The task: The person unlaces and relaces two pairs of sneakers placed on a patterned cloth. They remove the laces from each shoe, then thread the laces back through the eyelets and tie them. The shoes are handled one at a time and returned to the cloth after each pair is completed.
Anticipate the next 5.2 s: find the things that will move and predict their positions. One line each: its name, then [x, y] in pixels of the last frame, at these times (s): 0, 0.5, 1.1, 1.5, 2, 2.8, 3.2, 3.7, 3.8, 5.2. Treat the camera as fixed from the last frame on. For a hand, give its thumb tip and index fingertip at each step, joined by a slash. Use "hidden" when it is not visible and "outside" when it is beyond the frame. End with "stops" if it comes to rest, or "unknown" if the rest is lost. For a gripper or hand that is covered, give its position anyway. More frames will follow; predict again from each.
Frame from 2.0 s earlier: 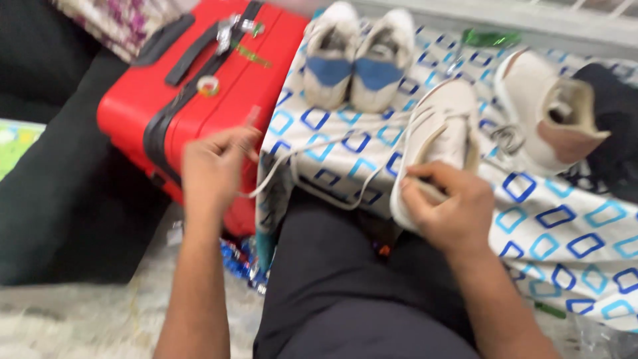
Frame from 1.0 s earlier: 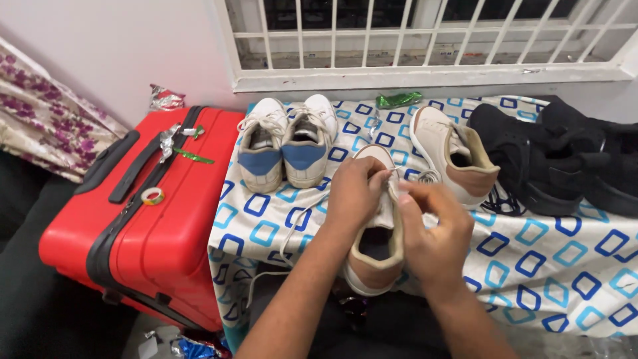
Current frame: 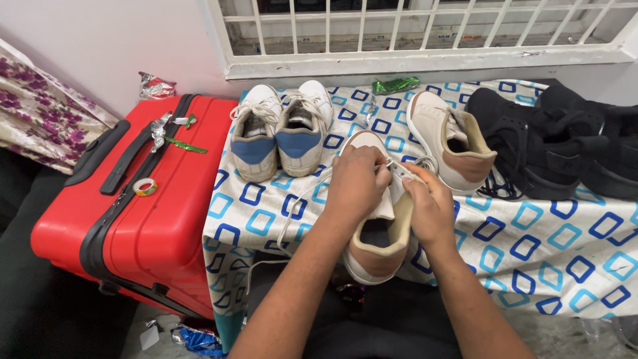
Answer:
beige sneaker with brown heel: [379, 207] [378, 208] [377, 210] [378, 209] [377, 205] [373, 205] [372, 204] [369, 215] stops
off-white shoelace: [393, 167] [393, 166] [392, 169] [396, 168] [395, 163] [384, 164] [380, 166] [377, 172] [373, 171] [379, 171]
left hand: [385, 170]/[381, 166] [388, 174]/[381, 171] [385, 175]/[379, 174] [387, 172]/[383, 167] [389, 164]/[387, 162] [384, 165]/[380, 162] [382, 164]/[377, 161] [379, 171]/[375, 167] [378, 171]/[374, 168] [375, 193]/[364, 162]
right hand: [408, 179]/[399, 167] [409, 180]/[399, 166] [404, 181]/[395, 164] [404, 180]/[396, 163] [412, 159]/[398, 160] [506, 189]/[507, 175] [539, 97]/[536, 75] [488, 56]/[496, 37] [494, 56]/[504, 37] [401, 172]/[398, 175]

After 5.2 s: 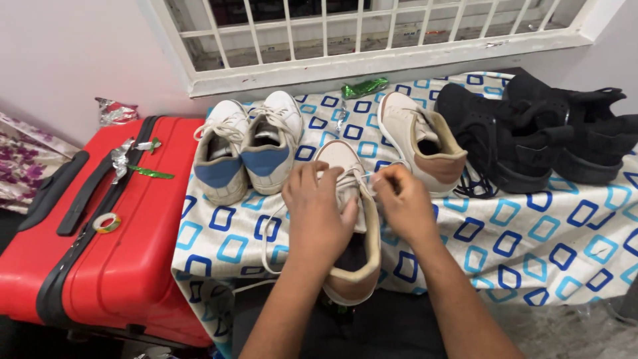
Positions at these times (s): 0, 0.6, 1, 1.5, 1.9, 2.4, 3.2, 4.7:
off-white shoelace: [357, 177] [354, 178] [356, 177] [356, 177] [358, 179] [346, 178] stops
left hand: [354, 201]/[339, 171] [352, 201]/[334, 169] [352, 201]/[335, 171] [352, 203]/[335, 172] [355, 202]/[331, 164] [322, 187]/[311, 178] [317, 174]/[312, 184] [285, 164]/[296, 183]
right hand: [379, 176]/[377, 179] [392, 174]/[398, 179] [386, 180]/[382, 185] [374, 182]/[377, 173] [455, 168]/[453, 168] [377, 177]/[376, 180] [375, 170]/[369, 187] [390, 163]/[386, 176]

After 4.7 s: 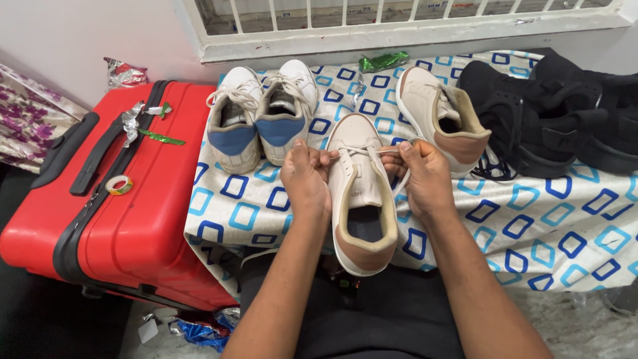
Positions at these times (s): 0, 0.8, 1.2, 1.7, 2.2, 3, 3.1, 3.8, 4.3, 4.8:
beige sneaker with brown heel: [361, 193] [364, 181] [363, 186] [359, 186] [359, 178] [362, 185] [361, 185] [361, 184] [362, 189] [363, 193]
left hand: [296, 138]/[307, 158] [307, 125]/[321, 143] [307, 130]/[319, 149] [304, 128]/[317, 147] [304, 124]/[317, 143] [308, 127]/[320, 149] [309, 127]/[320, 149] [310, 127]/[321, 148] [323, 129]/[321, 148] [349, 164]/[328, 154]
right hand: [404, 142]/[399, 155] [411, 131]/[405, 143] [469, 174]/[485, 189] [620, 249]/[628, 261] unknown

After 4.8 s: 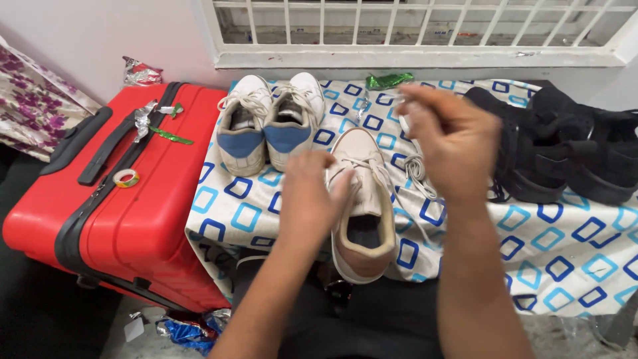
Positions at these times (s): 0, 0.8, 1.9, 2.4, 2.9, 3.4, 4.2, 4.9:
off-white shoelace: [367, 166] [341, 166] [348, 166] [343, 168] [355, 166] [346, 166] [355, 164] [344, 172]
left hand: [350, 175]/[330, 163] [330, 171]/[335, 163] [321, 161]/[325, 160] [251, 154]/[253, 152] [336, 188]/[338, 171] [243, 185]/[238, 179] [342, 183]/[337, 174] [321, 194]/[317, 182]
right hand: [414, 110]/[410, 94] [346, 171]/[346, 161] [360, 198]/[348, 183] [327, 231]/[333, 198] [329, 227]/[332, 218] [330, 226]/[329, 227] stops

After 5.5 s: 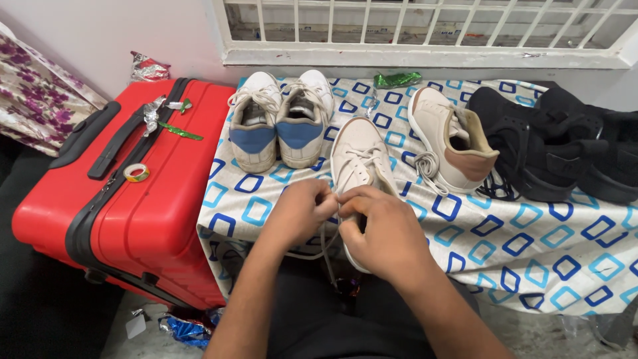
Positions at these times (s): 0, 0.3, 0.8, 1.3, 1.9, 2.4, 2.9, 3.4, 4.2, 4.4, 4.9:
off-white shoelace: [349, 172] [350, 168] [351, 167] [352, 165] [286, 183] [300, 189] [300, 189] [296, 189] [290, 198] [269, 184] [279, 189]
left hand: [335, 198]/[327, 203] [338, 197]/[331, 201] [335, 187]/[333, 184] [323, 190]/[314, 191] outside [97, 241]/[109, 242] [192, 215]/[197, 247] [225, 229]/[232, 237] [162, 217]/[167, 214] [44, 218]/[46, 201] [2, 290]/outside

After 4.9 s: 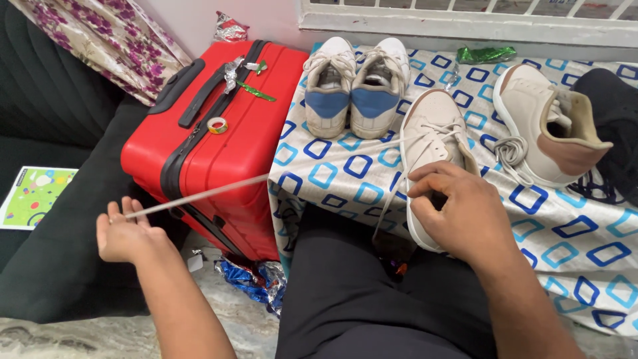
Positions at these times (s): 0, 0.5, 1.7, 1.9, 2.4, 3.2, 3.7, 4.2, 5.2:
beige sneaker with brown heel: [439, 166] [439, 166] [437, 170] [436, 168] [437, 167] [434, 181] stops
off-white shoelace: [339, 160] [363, 191] [341, 193] [347, 181] [366, 168] [456, 148] [451, 144] [453, 145] [453, 138]
left hand: [106, 214]/[98, 210] [178, 176]/[179, 178] [214, 240]/[213, 236] [177, 238]/[171, 235] [274, 114]/[275, 102] [439, 152]/[447, 145] [441, 142]/[443, 134] [444, 152]/[442, 148] [450, 152]/[449, 145]
right hand: [418, 199]/[415, 197] [420, 199]/[417, 197] [418, 200]/[414, 196] [420, 200]/[415, 198] [418, 202]/[415, 199] [465, 154]/[470, 136] [441, 163]/[453, 144] [466, 162]/[460, 148] [475, 148]/[458, 147]

